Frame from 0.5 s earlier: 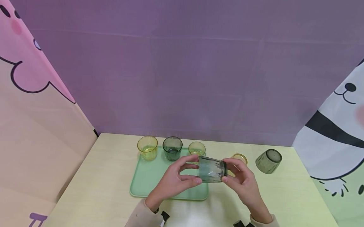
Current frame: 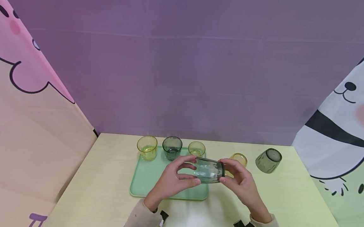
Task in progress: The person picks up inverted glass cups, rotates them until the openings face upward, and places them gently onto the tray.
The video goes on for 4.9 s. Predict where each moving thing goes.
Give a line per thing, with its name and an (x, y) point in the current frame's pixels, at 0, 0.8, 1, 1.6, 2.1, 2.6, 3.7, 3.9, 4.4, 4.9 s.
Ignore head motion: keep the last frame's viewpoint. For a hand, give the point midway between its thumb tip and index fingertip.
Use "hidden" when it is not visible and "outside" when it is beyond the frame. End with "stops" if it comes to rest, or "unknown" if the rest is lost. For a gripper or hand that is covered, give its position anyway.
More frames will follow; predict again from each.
small gray glass cup: (210, 170) (184, 170) (178, 171) (163, 172) (153, 171) (145, 168) (143, 168) stops
tall yellow glass cup: (237, 162) (237, 162) (237, 162) (237, 162) (237, 162) (234, 166) (233, 166) (233, 165) (230, 165) (228, 165)
left hand: (193, 167) (177, 166) (172, 168) (159, 169) (150, 167) (143, 166) (140, 166) (140, 165) (143, 159) (155, 158)
right hand: (214, 169) (216, 165) (217, 164) (220, 162) (226, 159) stops

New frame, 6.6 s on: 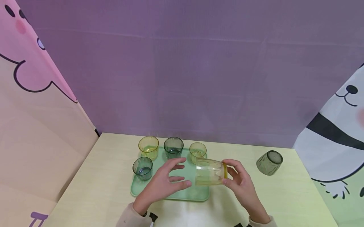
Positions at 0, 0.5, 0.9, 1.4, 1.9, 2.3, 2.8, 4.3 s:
tall yellow glass cup: (211, 172) (209, 173) (207, 173) (205, 173) (194, 170) (183, 167) (175, 167) (169, 167)
left hand: (184, 169) (188, 169) (189, 169) (187, 169) (182, 165) (175, 163) (171, 162) (167, 163)
right hand: (216, 168) (215, 169) (213, 169) (210, 167) (214, 164) (217, 163) (226, 159) (261, 152)

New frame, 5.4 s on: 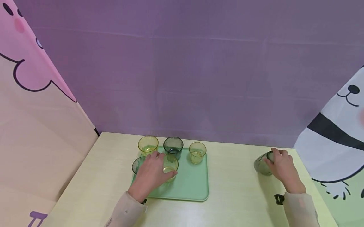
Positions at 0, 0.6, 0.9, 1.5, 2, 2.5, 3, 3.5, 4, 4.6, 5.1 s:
tall gray glass cup: (266, 163) (258, 165) (254, 165) (242, 167) (232, 167) (222, 169) (214, 171) (210, 171) (210, 171) (208, 172) (201, 171)
left hand: (165, 164) (168, 163) (170, 164) (174, 164) (179, 163) (184, 165) (189, 168) (190, 169) (190, 168) stops
right hand: (261, 154) (254, 155) (250, 156) (242, 159) (235, 160) (227, 164) (220, 166) (216, 166) stops

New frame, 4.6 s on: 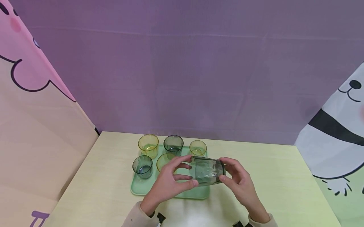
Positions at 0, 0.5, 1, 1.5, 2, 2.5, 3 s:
tall gray glass cup: (208, 171) (201, 169) (197, 169) stops
right hand: (214, 166) (216, 167) (218, 166) (220, 167) stops

